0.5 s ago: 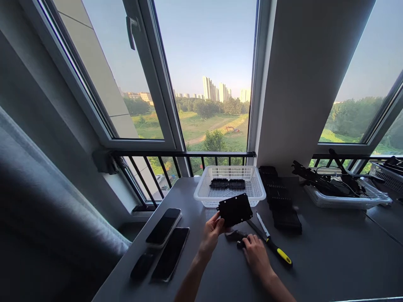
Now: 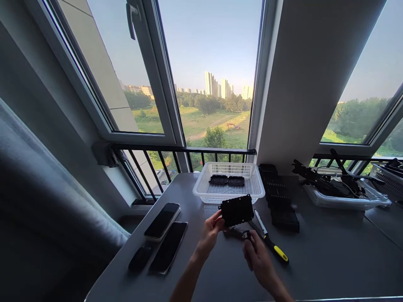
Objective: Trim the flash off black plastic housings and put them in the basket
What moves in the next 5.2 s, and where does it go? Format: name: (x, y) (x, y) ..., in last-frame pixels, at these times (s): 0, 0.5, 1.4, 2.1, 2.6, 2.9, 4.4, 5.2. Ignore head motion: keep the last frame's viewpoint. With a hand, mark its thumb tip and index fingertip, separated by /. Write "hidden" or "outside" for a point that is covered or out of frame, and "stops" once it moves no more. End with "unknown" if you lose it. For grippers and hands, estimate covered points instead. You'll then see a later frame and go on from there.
black plastic housing: (237, 211) (244, 215) (245, 210) (238, 206) (237, 206) (239, 206) stops
dark blue lighter: (247, 237) (237, 240) (230, 227) (241, 219) (254, 214) (245, 216) (260, 209) (239, 221)
left hand: (227, 218)/(230, 209) (232, 223)/(234, 218) (227, 218)/(231, 210) (226, 214)/(230, 205) (224, 213)/(227, 204) (227, 213)/(230, 204) (234, 213)/(234, 210) (234, 216)/(233, 210)
right hand: (245, 241)/(241, 242) (238, 221)/(234, 238) (233, 214)/(232, 225) (242, 208)/(241, 218) (256, 204)/(255, 213) (247, 207)/(247, 216) (251, 207)/(253, 209) (237, 207)/(237, 220)

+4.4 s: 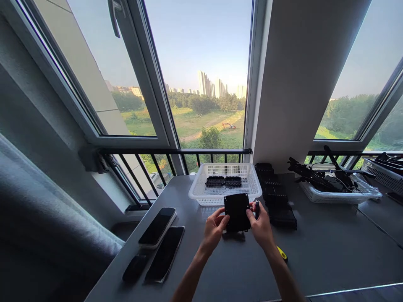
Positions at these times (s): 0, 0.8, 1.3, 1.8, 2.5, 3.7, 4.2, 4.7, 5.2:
black plastic housing: (237, 212) (237, 210) (237, 210) (237, 211) (235, 211) (230, 207) (235, 210) (233, 208) (239, 211)
dark blue lighter: (257, 210) (236, 223) (237, 221) (239, 222) (244, 217) (257, 214) (262, 214) (246, 223) (236, 231)
left hand: (231, 215)/(231, 211) (231, 218)/(230, 212) (227, 220)/(230, 211) (227, 221)/(231, 214) (227, 220)/(229, 214) (222, 213)/(220, 209) (226, 217)/(223, 208) (225, 215)/(224, 213) (228, 218)/(229, 215)
right hand: (248, 208)/(250, 210) (234, 209)/(234, 222) (234, 209)/(234, 221) (236, 210)/(236, 220) (244, 205)/(241, 217) (244, 213)/(250, 213) (251, 210)/(256, 211) (246, 220)/(244, 231) (234, 219)/(233, 230)

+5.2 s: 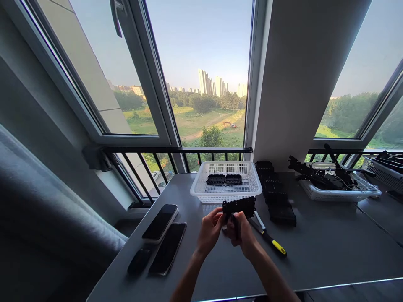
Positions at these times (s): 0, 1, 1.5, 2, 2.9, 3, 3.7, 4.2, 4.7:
black plastic housing: (239, 207) (238, 209) (243, 208) (230, 205) (235, 210) (236, 210) (237, 210) (231, 211) (235, 204)
dark blue lighter: (236, 226) (256, 217) (237, 226) (255, 213) (242, 221) (240, 222) (244, 219) (248, 214) (255, 210)
left hand: (228, 214)/(229, 211) (227, 214)/(228, 210) (232, 215)/(234, 212) (227, 213)/(216, 203) (231, 215)/(228, 210) (231, 215)/(228, 210) (230, 217)/(230, 211) (226, 214)/(223, 208) (227, 202)/(227, 197)
right hand: (234, 214)/(233, 226) (258, 207)/(257, 216) (236, 213)/(234, 226) (243, 210)/(249, 214) (241, 213)/(239, 225) (239, 212)/(237, 224) (245, 210)/(243, 219) (245, 214)/(245, 223) (250, 204)/(251, 208)

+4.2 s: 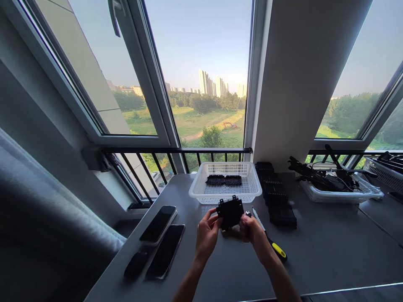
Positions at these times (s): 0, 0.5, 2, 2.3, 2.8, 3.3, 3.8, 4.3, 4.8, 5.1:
black plastic housing: (230, 213) (234, 206) (237, 177) (237, 177) (233, 172) (234, 172) (236, 173) (238, 175) stops
dark blue lighter: (247, 216) (254, 213) hidden (256, 179) (255, 178) (254, 179) (238, 185) (233, 191) stops
left hand: (224, 216)/(221, 210) (226, 205)/(226, 199) (228, 183)/(226, 175) (228, 183)/(225, 175) (226, 180)/(222, 173) (227, 180)/(223, 173) (227, 180)/(224, 174) (228, 182)/(226, 174) stops
right hand: (244, 216)/(244, 226) (250, 206)/(251, 211) unknown

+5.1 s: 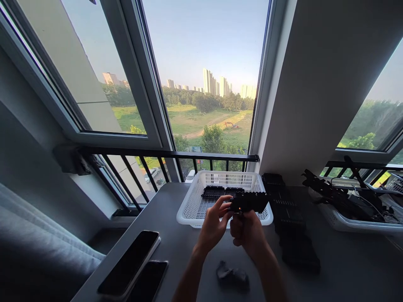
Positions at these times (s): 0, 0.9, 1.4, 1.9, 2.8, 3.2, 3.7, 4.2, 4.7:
black plastic housing: (249, 202) (241, 198) (237, 195) (243, 200) (232, 196) (232, 199) (239, 208) (253, 238) (252, 227)
dark blue lighter: (242, 222) (253, 218) (253, 216) (267, 208) (247, 263) (237, 292) (239, 301) outside outside
left hand: (233, 212)/(234, 199) (226, 208)/(224, 195) (224, 206)/(220, 194) (230, 210)/(225, 197) (221, 208)/(214, 197) (221, 212)/(214, 199) (226, 219)/(221, 209) (238, 240)/(238, 247) (232, 220)/(234, 202)
right hand: (242, 212)/(242, 223) (252, 209)/(253, 218) (255, 205)/(252, 216) (252, 204)/(256, 205) (247, 266)/(242, 253) (243, 297)/(235, 278) outside/(241, 291) (280, 242)/(266, 247) (275, 239)/(268, 236)

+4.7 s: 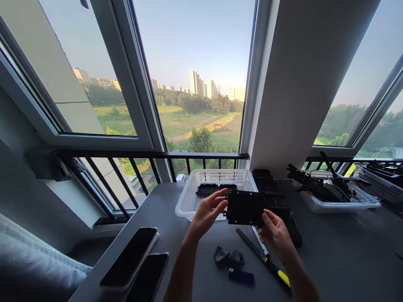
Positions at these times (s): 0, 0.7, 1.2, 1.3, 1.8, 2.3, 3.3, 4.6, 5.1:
black plastic housing: (245, 208) (236, 205) (235, 204) (235, 203) (234, 201) (232, 196) (237, 200) (240, 203) (240, 202)
flat file with yellow and black handle: (268, 263) (267, 260) (266, 263) (268, 258) (284, 211) (270, 196) (252, 198) stops
right hand: (263, 214)/(258, 216) (267, 260)/(266, 255) (267, 265)/(265, 259) (271, 263)/(268, 258) (285, 209)/(279, 213) (267, 194)/(268, 197) (252, 197)/(262, 206) (257, 197)/(267, 206) (253, 198)/(263, 208)

